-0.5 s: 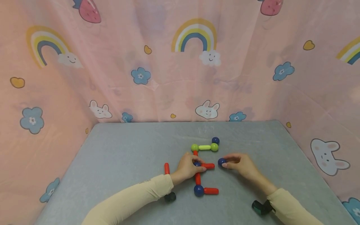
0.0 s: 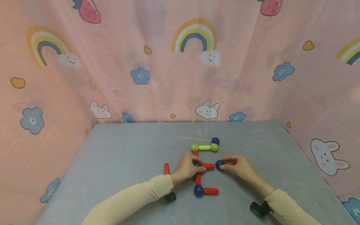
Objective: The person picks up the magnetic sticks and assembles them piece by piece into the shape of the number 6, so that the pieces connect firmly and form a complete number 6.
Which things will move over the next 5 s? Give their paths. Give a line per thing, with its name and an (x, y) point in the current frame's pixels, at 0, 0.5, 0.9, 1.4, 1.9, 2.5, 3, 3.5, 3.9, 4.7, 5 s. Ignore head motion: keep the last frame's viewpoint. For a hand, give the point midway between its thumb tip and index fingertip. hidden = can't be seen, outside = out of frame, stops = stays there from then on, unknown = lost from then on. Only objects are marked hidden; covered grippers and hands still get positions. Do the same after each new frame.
left hand: (210, 166) (210, 166) (210, 166) (209, 165) (206, 176) (202, 187) stops
right hand: (224, 162) (223, 164) (223, 164) (223, 163) (224, 159) (203, 152) (176, 161) (171, 167) stops

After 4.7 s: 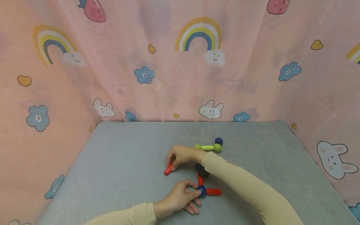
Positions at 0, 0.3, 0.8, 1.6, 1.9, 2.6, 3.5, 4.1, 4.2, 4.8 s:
red magnetic stick: (169, 169) (169, 169) (171, 166) (187, 157) (197, 155) (219, 161) (227, 174) (226, 181) stops
left hand: (205, 189) (205, 189) (205, 189) (205, 189) (204, 188) (207, 166) (224, 165) stops
right hand: (175, 168) (175, 168) (178, 165) (193, 156) (203, 156) (224, 160) (232, 175) (231, 182) stops

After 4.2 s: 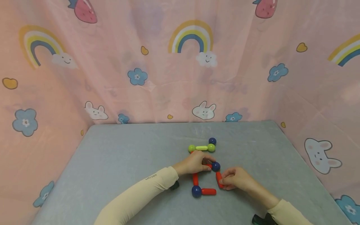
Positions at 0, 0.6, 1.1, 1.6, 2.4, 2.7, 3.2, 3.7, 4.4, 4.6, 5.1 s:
dark blue magnetic ball: (212, 141) (212, 141) (212, 141) (212, 141) (212, 141) (212, 141) (212, 141) (212, 141) (214, 141) (218, 142) (225, 157)
left hand: (218, 165) (218, 166) (218, 166) (218, 167) (218, 165) (217, 172) (214, 187) (211, 191) stops
right hand: (225, 181) (224, 180) (223, 181) (223, 181) (225, 176) (227, 159) (221, 140) (217, 137) (219, 137) (222, 138) (229, 154)

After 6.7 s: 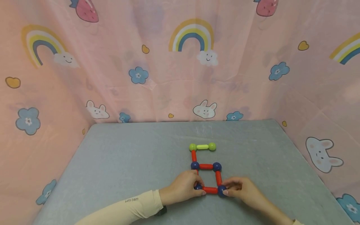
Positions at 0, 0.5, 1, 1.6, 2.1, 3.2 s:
left hand: (210, 190) (220, 175) (224, 176) (224, 176) (222, 165) unknown

